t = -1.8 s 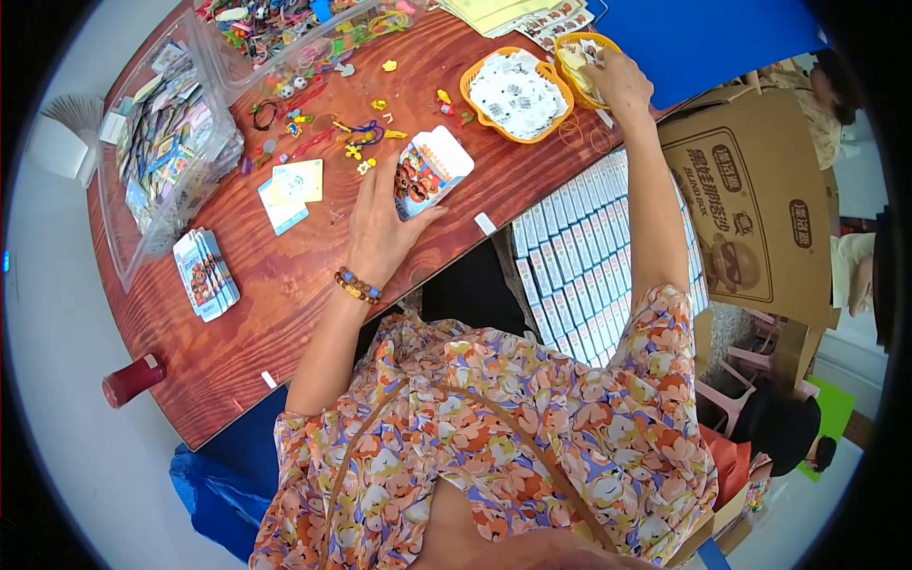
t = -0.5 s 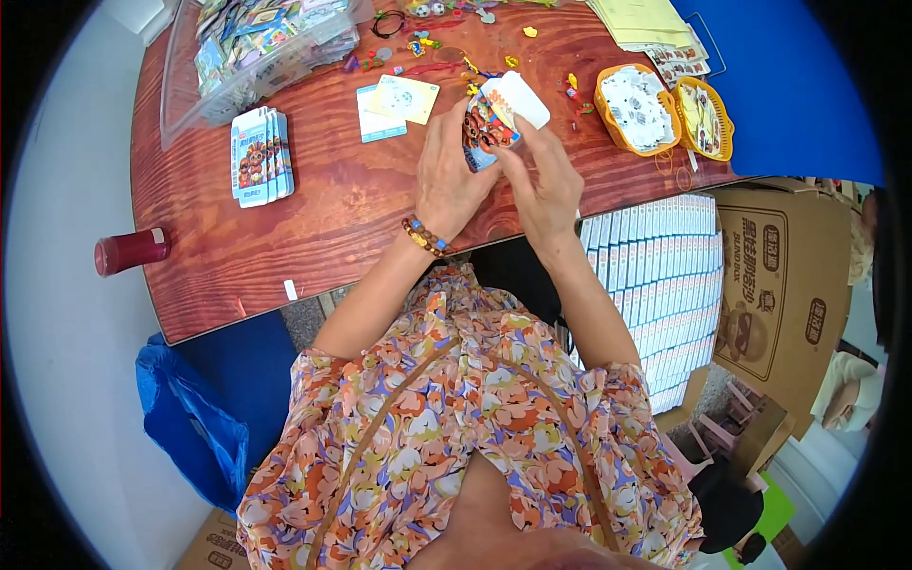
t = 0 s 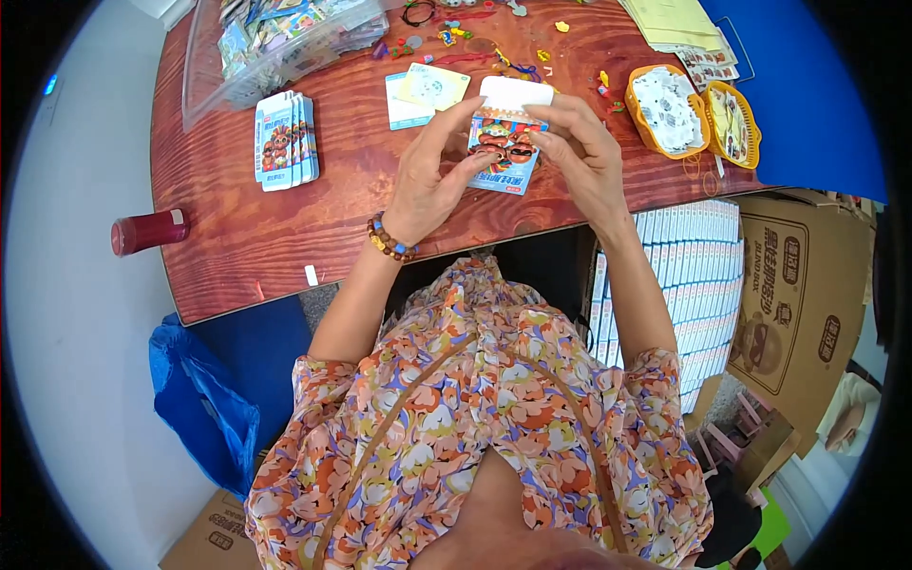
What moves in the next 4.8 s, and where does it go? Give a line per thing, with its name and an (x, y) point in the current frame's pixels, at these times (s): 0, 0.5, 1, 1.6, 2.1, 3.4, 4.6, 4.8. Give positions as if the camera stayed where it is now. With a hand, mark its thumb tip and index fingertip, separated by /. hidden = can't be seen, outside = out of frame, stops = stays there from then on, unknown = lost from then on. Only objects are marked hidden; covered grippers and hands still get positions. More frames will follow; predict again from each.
small blue cartoon-printed box: (504, 147) (492, 173) (495, 188) (493, 194) (505, 200) (723, 360) (728, 369) (728, 367)
left hand: (491, 157)/(480, 106) (479, 172)/(474, 138) (484, 184)/(462, 138) (487, 189)/(467, 138) (497, 193)/(500, 157) (553, 221)/(577, 191) (596, 211)/(616, 191) (629, 234)/(653, 221)
right hand: (539, 138)/(529, 116) (521, 144)/(509, 136) (516, 152)/(499, 143) (519, 172)/(505, 152) (534, 185)/(525, 161) (718, 370)/(728, 371) (722, 370)/(724, 369) (723, 368)/(721, 368)

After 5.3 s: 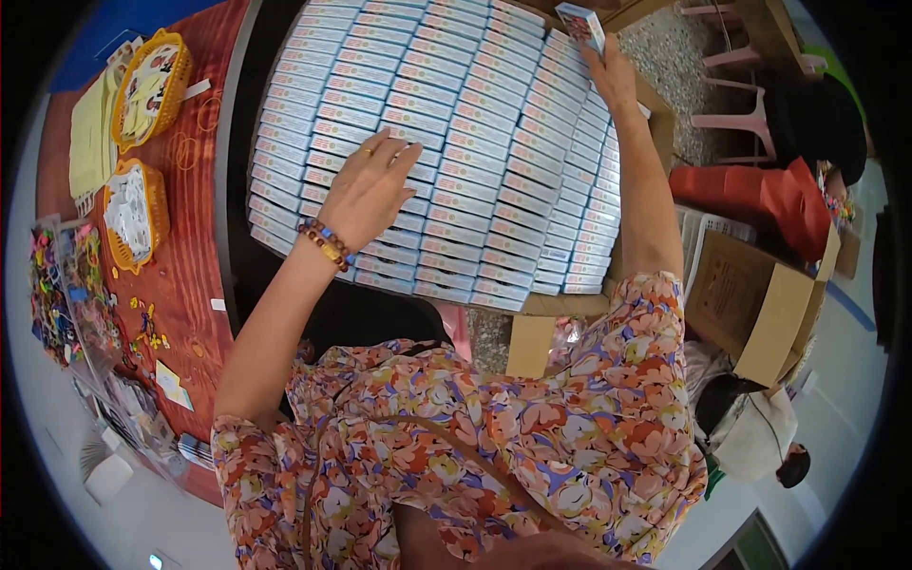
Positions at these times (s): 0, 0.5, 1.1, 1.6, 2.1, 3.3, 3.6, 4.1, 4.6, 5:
small blue cartoon-printed box: (581, 27) (600, 46) (576, 40) (561, 35) (579, 44) hidden hidden hidden hidden hidden
small blue cartoon-printed box: (195, 455) (195, 455) (195, 455) (195, 455) (195, 455) (195, 455) (195, 455) (205, 447) (220, 422) (217, 409)
left hand: (409, 193)/(421, 152) (443, 227)/(464, 188) (442, 223)/(464, 189) (442, 222)/(462, 188) (391, 233)/(394, 191) (337, 324)/(326, 299) (222, 410)/(199, 410) (217, 442)/(204, 467) (243, 425)/(211, 437) (230, 407)/(214, 416)
right hand: (584, 46)/(597, 41) (601, 59)/(603, 46) (594, 48)/(600, 47) (571, 50)/(582, 37) (592, 65)/(614, 55) (521, 21)/(533, 9) (305, 75)/(291, 44) (220, 410)/(213, 414) (199, 414)/(185, 408) (208, 400)/(192, 397)

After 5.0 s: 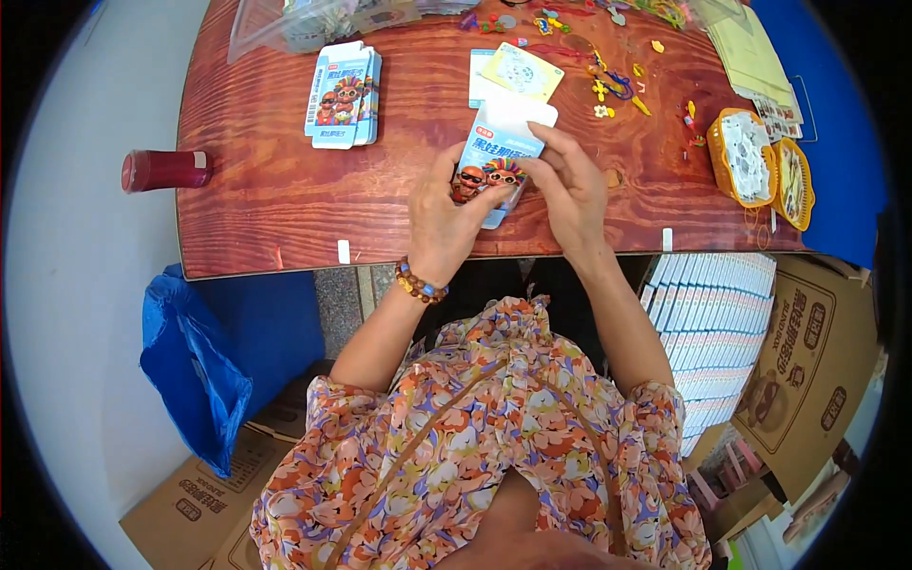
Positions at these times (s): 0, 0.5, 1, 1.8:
small blue cartoon-printed box: (494, 161) (511, 198) (525, 213) (532, 228)
left hand: (506, 191)/(471, 148) (499, 210)/(486, 149) (512, 222)/(510, 164) (517, 237)/(521, 177)
right hand: (530, 162)/(529, 129) (544, 169)/(531, 156) (564, 157)/(550, 146) (560, 182)/(542, 173)

